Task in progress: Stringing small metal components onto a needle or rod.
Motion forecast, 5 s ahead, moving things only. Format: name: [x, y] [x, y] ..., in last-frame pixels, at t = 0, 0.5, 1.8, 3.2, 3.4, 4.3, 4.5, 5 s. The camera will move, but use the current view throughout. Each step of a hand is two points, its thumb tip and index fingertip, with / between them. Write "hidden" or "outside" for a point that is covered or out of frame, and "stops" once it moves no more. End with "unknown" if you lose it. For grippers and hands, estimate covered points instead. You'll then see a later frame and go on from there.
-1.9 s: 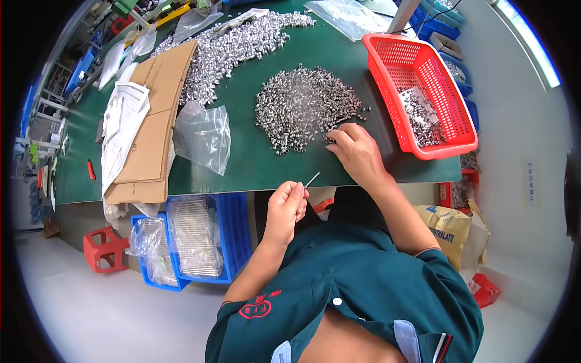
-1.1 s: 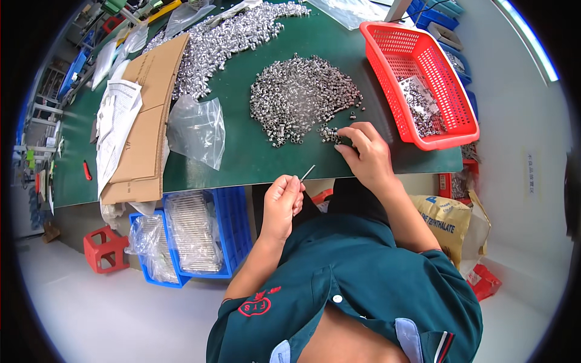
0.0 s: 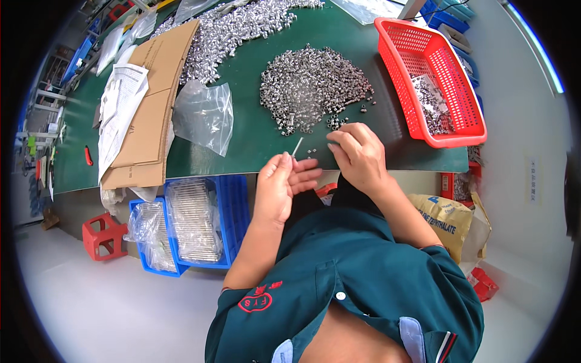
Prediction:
thin metal rod: [297, 147] [299, 146] [303, 155] [328, 173] [326, 173] [325, 171] [329, 172] [329, 177]
small metal ring: hidden hidden hidden hidden hidden [361, 136] [342, 164] [339, 171]
left hand: [285, 153]/[295, 163] [286, 149]/[294, 162] [291, 161]/[300, 170] [314, 174]/[320, 188] [312, 172]/[316, 185] [311, 173]/[316, 186] [315, 173]/[320, 186] [316, 177]/[319, 189]
right hand: [336, 145]/[336, 137] [318, 161]/[308, 151] [349, 120]/[351, 115] [339, 175]/[333, 163] [370, 118]/[370, 110] [363, 134]/[363, 133] [350, 156]/[346, 159] [345, 163]/[342, 167]

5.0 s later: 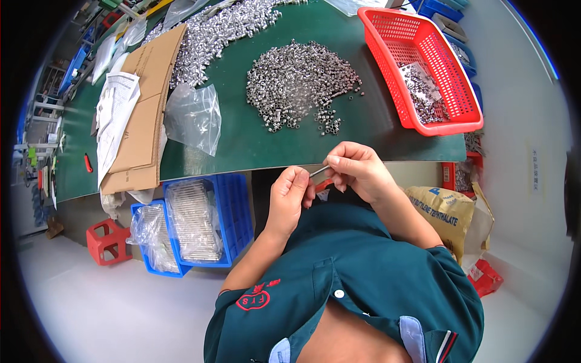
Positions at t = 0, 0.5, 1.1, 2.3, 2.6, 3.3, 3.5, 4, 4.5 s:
thin metal rod: [319, 171] [318, 173] [315, 174] [304, 165] [311, 167] [318, 175] [320, 179] stops
small metal ring: hidden hidden hidden hidden [320, 160] [326, 171] [328, 176] [329, 173] hidden
left hand: [305, 171]/[310, 183] [304, 170]/[310, 184] [303, 172]/[307, 187] [290, 168]/[296, 180] [297, 168]/[303, 181] [304, 172]/[308, 184] [306, 173]/[309, 187] stops
right hand: [333, 156]/[331, 161] [330, 165]/[325, 165] [326, 172]/[330, 165] [329, 140]/[332, 135] [326, 154]/[325, 157] [329, 173]/[331, 167] [332, 176]/[333, 171] [329, 174]/[333, 170] [324, 183]/[326, 173]

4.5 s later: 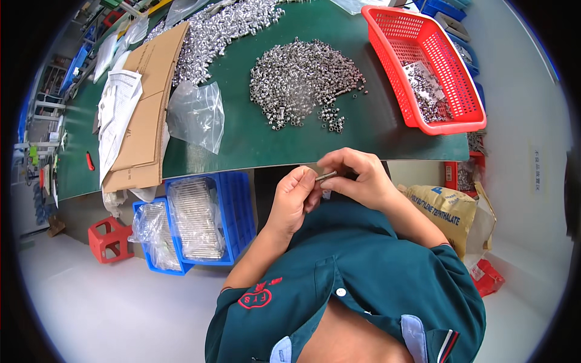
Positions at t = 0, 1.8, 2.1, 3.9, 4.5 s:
thin metal rod: [326, 176] hidden hidden [312, 167] [325, 170]
small metal ring: hidden hidden hidden [345, 129] [338, 164]
right hand: [328, 182]/[330, 172] [355, 138]/[358, 135] [351, 137]/[354, 135] [354, 134]/[354, 127] [342, 167]/[342, 161]

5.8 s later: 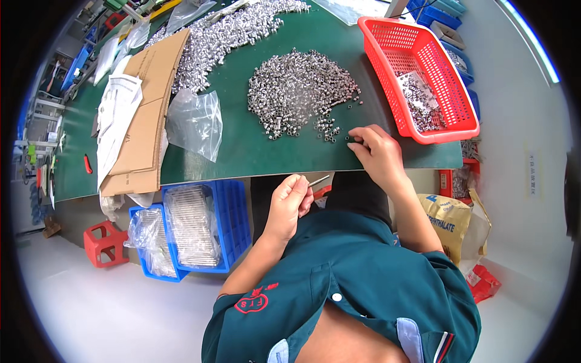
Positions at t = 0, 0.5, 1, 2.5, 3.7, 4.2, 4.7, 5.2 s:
small metal ring: [348, 139] [325, 171] [326, 177] hidden hidden hidden hidden hidden
small metal ring: hidden hidden hidden hidden hidden hidden [346, 132] [325, 168]
right hand: [355, 145]/[355, 133] [330, 172]/[330, 166] [332, 175]/[331, 169] [337, 147]/[342, 143] [328, 182]/[328, 173] [348, 133]/[343, 124] [353, 135]/[353, 130] [330, 169]/[330, 165]

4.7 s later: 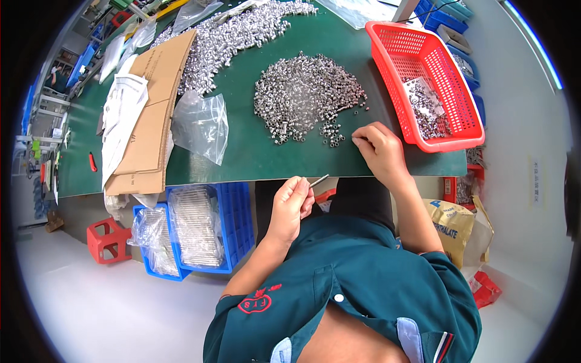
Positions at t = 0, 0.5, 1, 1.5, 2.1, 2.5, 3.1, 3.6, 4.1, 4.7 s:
thin metal rod: [319, 181] [320, 181] [325, 183] [334, 177] [373, 152] [415, 124] [417, 100] [321, 120] [299, 153] [305, 155]
small metal ring: [352, 138] [330, 174] [334, 177] [344, 174] [388, 152] [428, 125] [428, 103] hidden hidden hidden
left hand: [305, 179]/[308, 194] [307, 179]/[311, 192] [311, 180]/[314, 197] [318, 172]/[321, 189] [354, 147]/[352, 164] [400, 111]/[393, 133] [410, 86]/[396, 104] [308, 124]/[312, 139] [287, 162]/[293, 173] [293, 162]/[298, 173]
right hand: [358, 142]/[359, 137] [335, 176]/[335, 171] [337, 178]/[339, 173] [347, 176]/[352, 168] [390, 159]/[396, 151] [424, 136]/[429, 121] [432, 113]/[436, 104] [368, 161]/[367, 149] [346, 146]/[347, 136] [349, 147]/[349, 140]

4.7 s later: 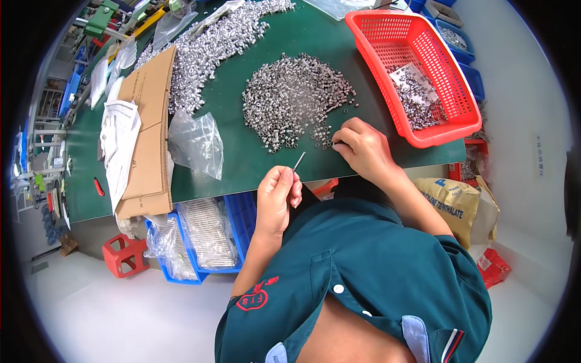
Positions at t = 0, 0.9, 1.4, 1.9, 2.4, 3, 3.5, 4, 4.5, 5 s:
thin metal rod: [299, 162] [320, 175] [315, 171] [326, 177] [317, 168] [318, 174] [315, 177] [315, 176] [303, 170] [301, 168]
small metal ring: [332, 143] [330, 169] [323, 165] hidden hidden hidden hidden hidden hidden hidden
small metal ring: hidden hidden hidden hidden [337, 142] [326, 168] [322, 171] hidden hidden hidden
left hand: [288, 170]/[294, 179] [308, 180]/[306, 187] [302, 175]/[306, 185] [310, 175]/[314, 189] [304, 172]/[310, 184] [305, 175]/[309, 187] [304, 179]/[304, 189] [299, 175]/[304, 190] [289, 174]/[297, 187] [287, 172]/[295, 186]
right hand: [342, 146]/[342, 140] [335, 165]/[335, 169] [325, 168]/[324, 164] [323, 187]/[320, 176] [344, 147]/[344, 137] [331, 169]/[331, 165] [330, 172]/[330, 167] [320, 189]/[317, 179] [325, 151]/[323, 144] [322, 155]/[323, 151]

